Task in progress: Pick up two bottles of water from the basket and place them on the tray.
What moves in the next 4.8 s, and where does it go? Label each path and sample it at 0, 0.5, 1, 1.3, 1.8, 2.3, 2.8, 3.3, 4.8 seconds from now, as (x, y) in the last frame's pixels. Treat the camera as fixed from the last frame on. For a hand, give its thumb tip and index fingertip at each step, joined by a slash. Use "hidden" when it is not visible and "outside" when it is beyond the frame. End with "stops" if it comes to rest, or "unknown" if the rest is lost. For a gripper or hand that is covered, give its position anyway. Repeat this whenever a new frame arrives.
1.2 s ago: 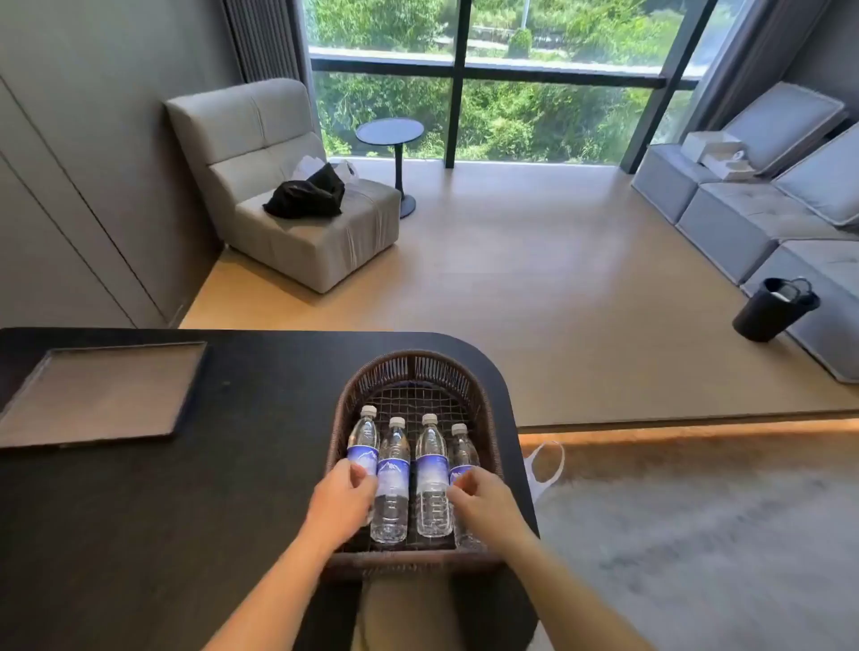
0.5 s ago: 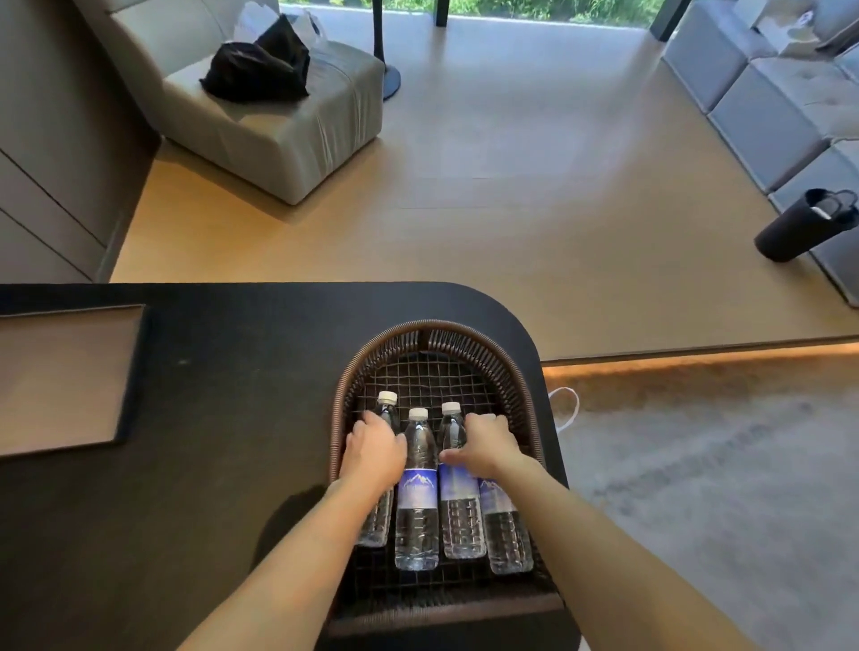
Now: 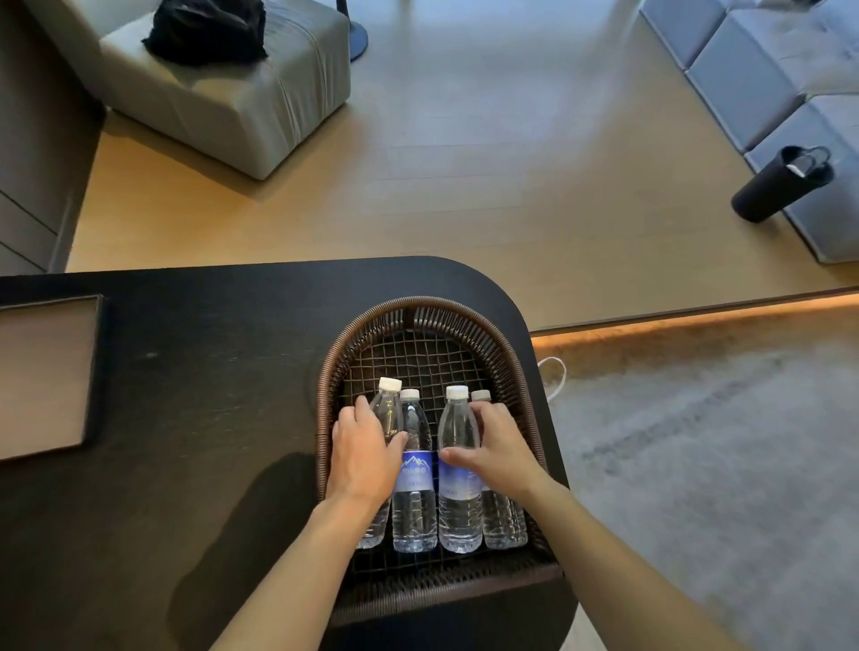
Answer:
clear water bottle with blue label: (381, 459) (385, 494) (357, 594) outside outside outside outside outside outside
clear water bottle with blue label: (459, 471) (470, 497) (478, 601) outside outside outside outside outside outside
left hand: (401, 430)/(366, 403) (410, 497)/(378, 437) (391, 608)/(359, 514) outside outside outside outside outside outside
right hand: (441, 455)/(456, 421) (454, 501)/(477, 452) (447, 614)/(507, 557) outside outside outside outside outside (20, 582)/(68, 522)

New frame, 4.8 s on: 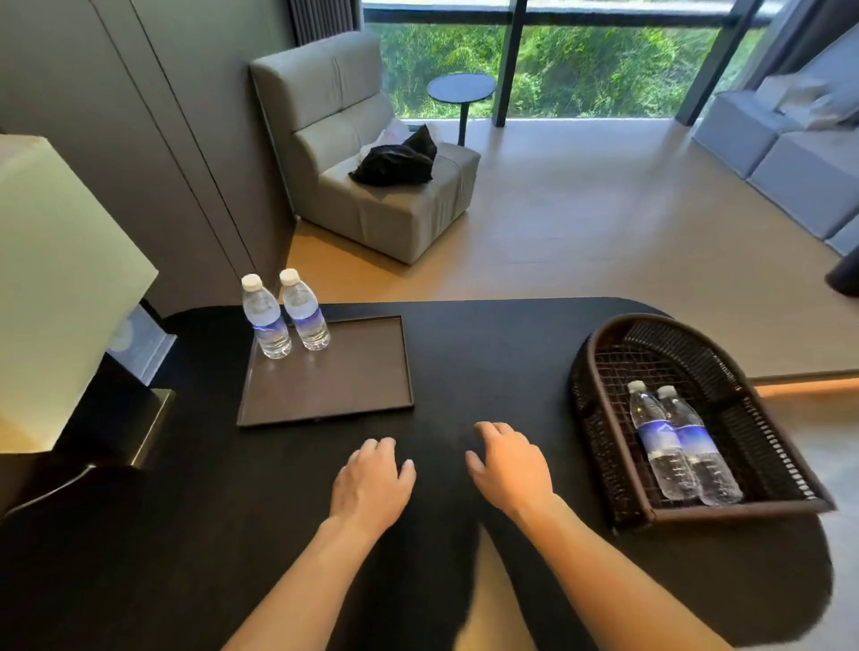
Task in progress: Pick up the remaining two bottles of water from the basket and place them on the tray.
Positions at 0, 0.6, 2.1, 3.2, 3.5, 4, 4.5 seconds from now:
clear water bottle with blue label: (659, 442) (659, 442) (659, 441) (684, 447) (586, 480) (352, 461) (250, 373)
clear water bottle with blue label: (697, 444) (697, 444) (697, 451) (750, 449) (666, 459) (434, 420) (318, 366)
left hand: (409, 455)/(393, 441) (672, 493)/(651, 482) (678, 417)/(649, 398) (715, 449)/(690, 392) (616, 481)/(594, 426) (374, 457)/(340, 416) (269, 375)/(234, 343)
right hand: (468, 446)/(477, 420) (734, 500)/(738, 491) (687, 429)/(694, 414) (729, 453)/(779, 409) (649, 467)/(685, 419) (416, 430)/(435, 380) (300, 374)/(320, 336)

